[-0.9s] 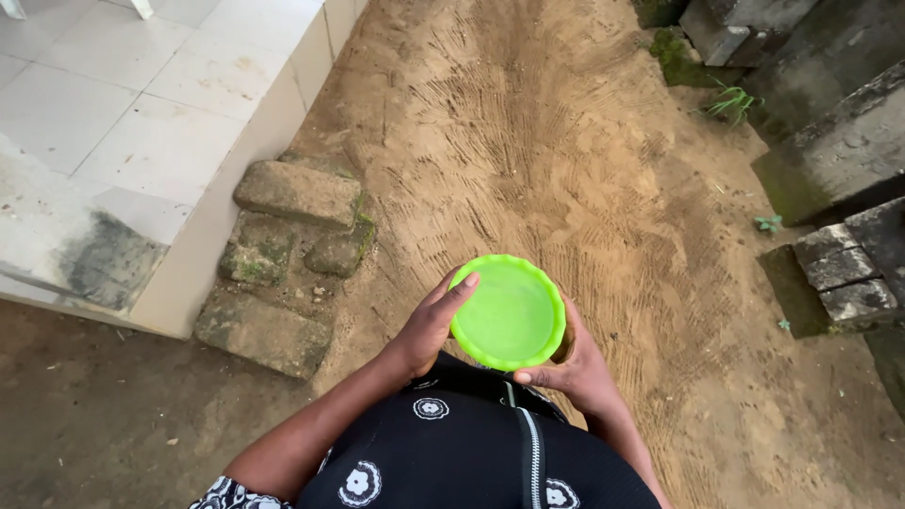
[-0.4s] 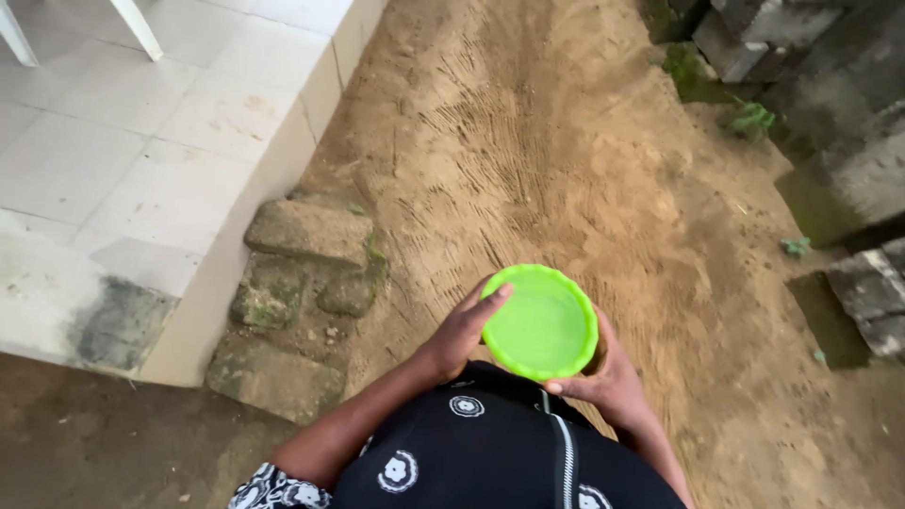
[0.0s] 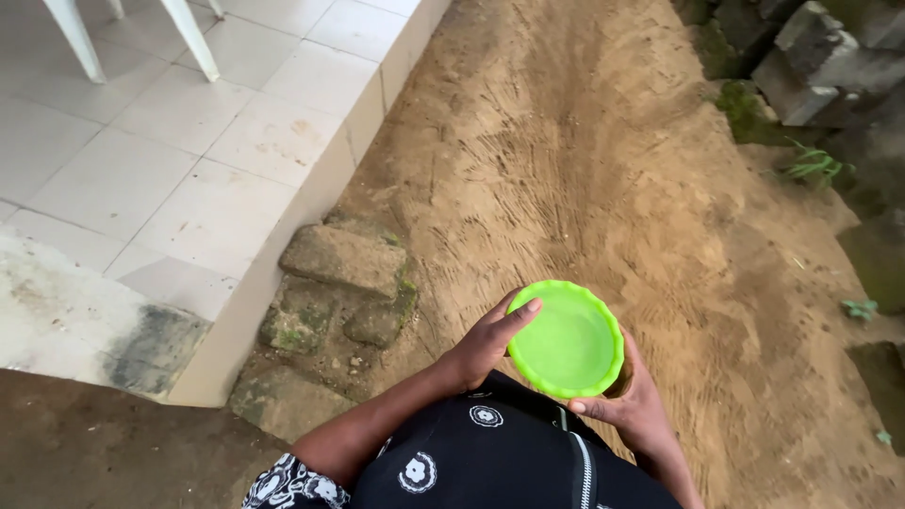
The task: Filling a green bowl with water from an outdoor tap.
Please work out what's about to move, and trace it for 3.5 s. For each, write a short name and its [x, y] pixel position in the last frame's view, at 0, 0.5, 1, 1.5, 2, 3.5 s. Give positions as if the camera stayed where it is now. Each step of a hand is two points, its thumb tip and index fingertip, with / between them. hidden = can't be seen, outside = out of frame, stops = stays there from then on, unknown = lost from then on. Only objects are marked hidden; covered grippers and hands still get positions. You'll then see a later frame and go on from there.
green plastic bowl: [564, 339] [559, 258] [614, 191] [645, 173] [649, 157] [527, 31]
left hand: [532, 306]/[552, 297] [530, 225]/[537, 218] [589, 164]/[590, 160] [622, 148]/[615, 146] [625, 129]/[627, 132] [503, 5]/[509, 12]
right hand: [567, 410]/[595, 322] [569, 317]/[583, 243] [634, 242]/[627, 176] [667, 220]/[653, 158] [665, 201]/[661, 148] [544, 63]/[540, 32]

